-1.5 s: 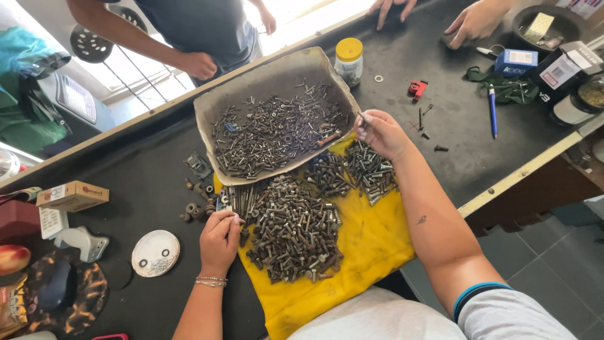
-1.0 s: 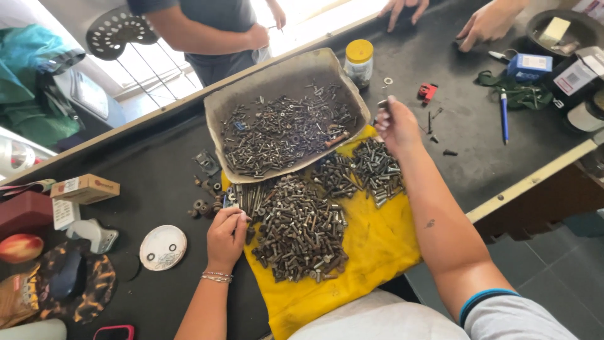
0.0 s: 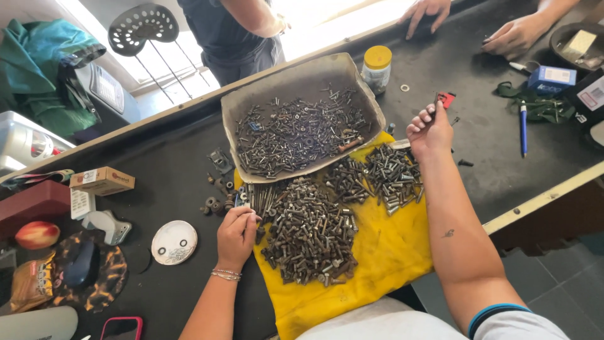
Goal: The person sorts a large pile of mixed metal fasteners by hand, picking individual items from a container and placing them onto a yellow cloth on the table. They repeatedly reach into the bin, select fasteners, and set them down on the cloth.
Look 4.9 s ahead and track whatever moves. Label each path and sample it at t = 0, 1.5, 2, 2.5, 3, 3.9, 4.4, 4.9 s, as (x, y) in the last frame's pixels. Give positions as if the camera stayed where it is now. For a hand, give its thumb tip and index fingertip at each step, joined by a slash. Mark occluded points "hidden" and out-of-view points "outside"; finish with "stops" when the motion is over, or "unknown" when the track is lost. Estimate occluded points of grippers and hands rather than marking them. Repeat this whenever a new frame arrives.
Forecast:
long dark bolt: (434, 109) (402, 113) (411, 115) (420, 118) (394, 127) (389, 133) stops
right hand: (440, 103)/(431, 113) (403, 106)/(400, 120) (383, 123)/(385, 137) (424, 107)/(421, 119) (395, 117)/(403, 129) (376, 127)/(382, 135) stops

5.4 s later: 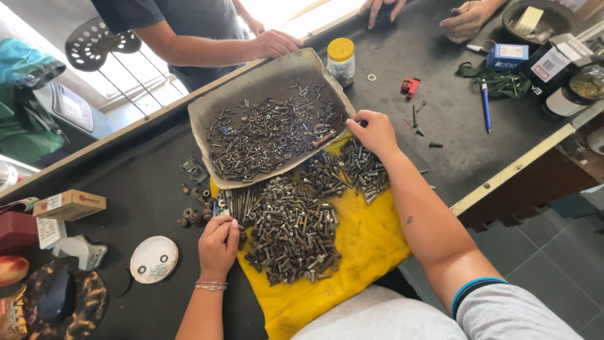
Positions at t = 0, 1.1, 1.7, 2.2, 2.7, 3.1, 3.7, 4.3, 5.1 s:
long dark bolt: (362, 123) (372, 116) (360, 122) (368, 119) (377, 97) (363, 105) (351, 133) (354, 130) (362, 127)
right hand: (348, 123)/(353, 124) (357, 116)/(362, 120) (348, 121)/(352, 123) (352, 115)/(358, 118) (381, 96)/(378, 110) (368, 101)/(368, 115) (335, 132)/(343, 132) (339, 127)/(348, 129) (346, 120)/(354, 130)

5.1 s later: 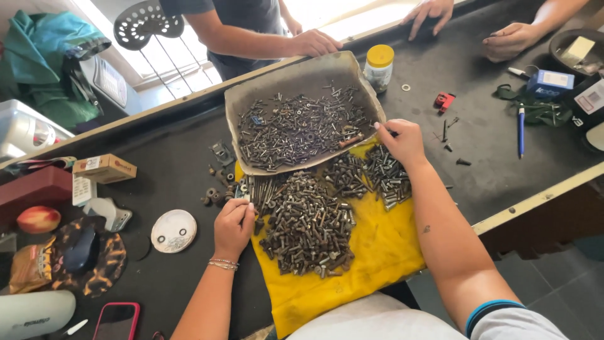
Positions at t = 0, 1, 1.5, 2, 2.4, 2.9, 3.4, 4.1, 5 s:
long dark bolt: (392, 133) (389, 122) (422, 118) (391, 127) (391, 129) (440, 119) (427, 114) (370, 143) (387, 133)
right hand: (376, 124)/(382, 135) (393, 114)/(392, 122) (426, 103)/(421, 115) (382, 118)/(392, 136) (381, 117)/(388, 137) (445, 108)/(438, 121) (436, 107)/(428, 120) (359, 137)/(371, 148) (374, 127)/(381, 136)

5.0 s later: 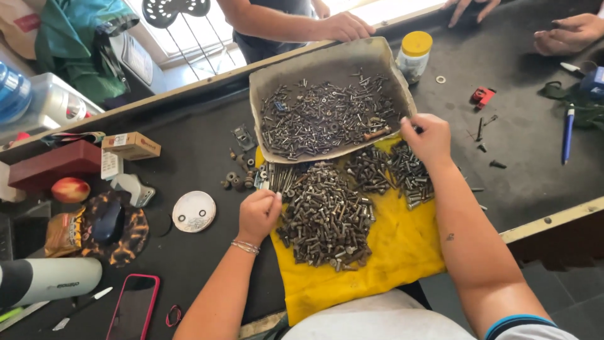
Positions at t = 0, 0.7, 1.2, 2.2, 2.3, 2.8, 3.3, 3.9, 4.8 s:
long dark bolt: (416, 128) (403, 134) (383, 146) (474, 103) (470, 103) (431, 108) (428, 109) (449, 100) (445, 103)
small metal screw: hidden hidden hidden hidden hidden hidden hidden (299, 149) (371, 186)
left hand: (280, 196)/(273, 212) (283, 196)/(278, 210) (280, 170)/(274, 179) (298, 121)/(296, 115) (298, 120)/(296, 115) (302, 121)/(299, 116) (314, 115)/(316, 110) (295, 149)/(302, 147) (368, 191)/(372, 182)
right hand: (403, 122)/(409, 132) (388, 126)/(398, 137) (369, 143)/(381, 148) (480, 97)/(468, 116) (478, 97)/(465, 115) (438, 101)/(430, 118) (433, 99)/(427, 116) (457, 94)/(449, 110) (455, 97)/(447, 112)

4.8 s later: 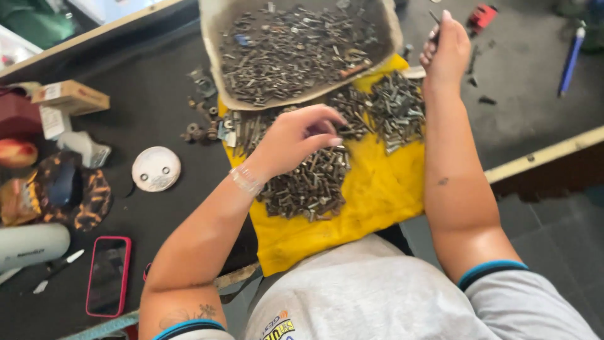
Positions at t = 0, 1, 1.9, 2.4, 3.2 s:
long dark bolt: (436, 23) (381, 70) (401, 61) (388, 67) (386, 70)
left hand: (338, 135)/(344, 125) (271, 71)/(268, 55) (265, 89)/(260, 86) (265, 88)/(259, 86) (252, 85)/(258, 80)
right hand: (449, 13)/(438, 34) (370, 56)/(379, 67) (385, 51)/(393, 63) (371, 61)/(381, 68) (367, 64)/(378, 72)

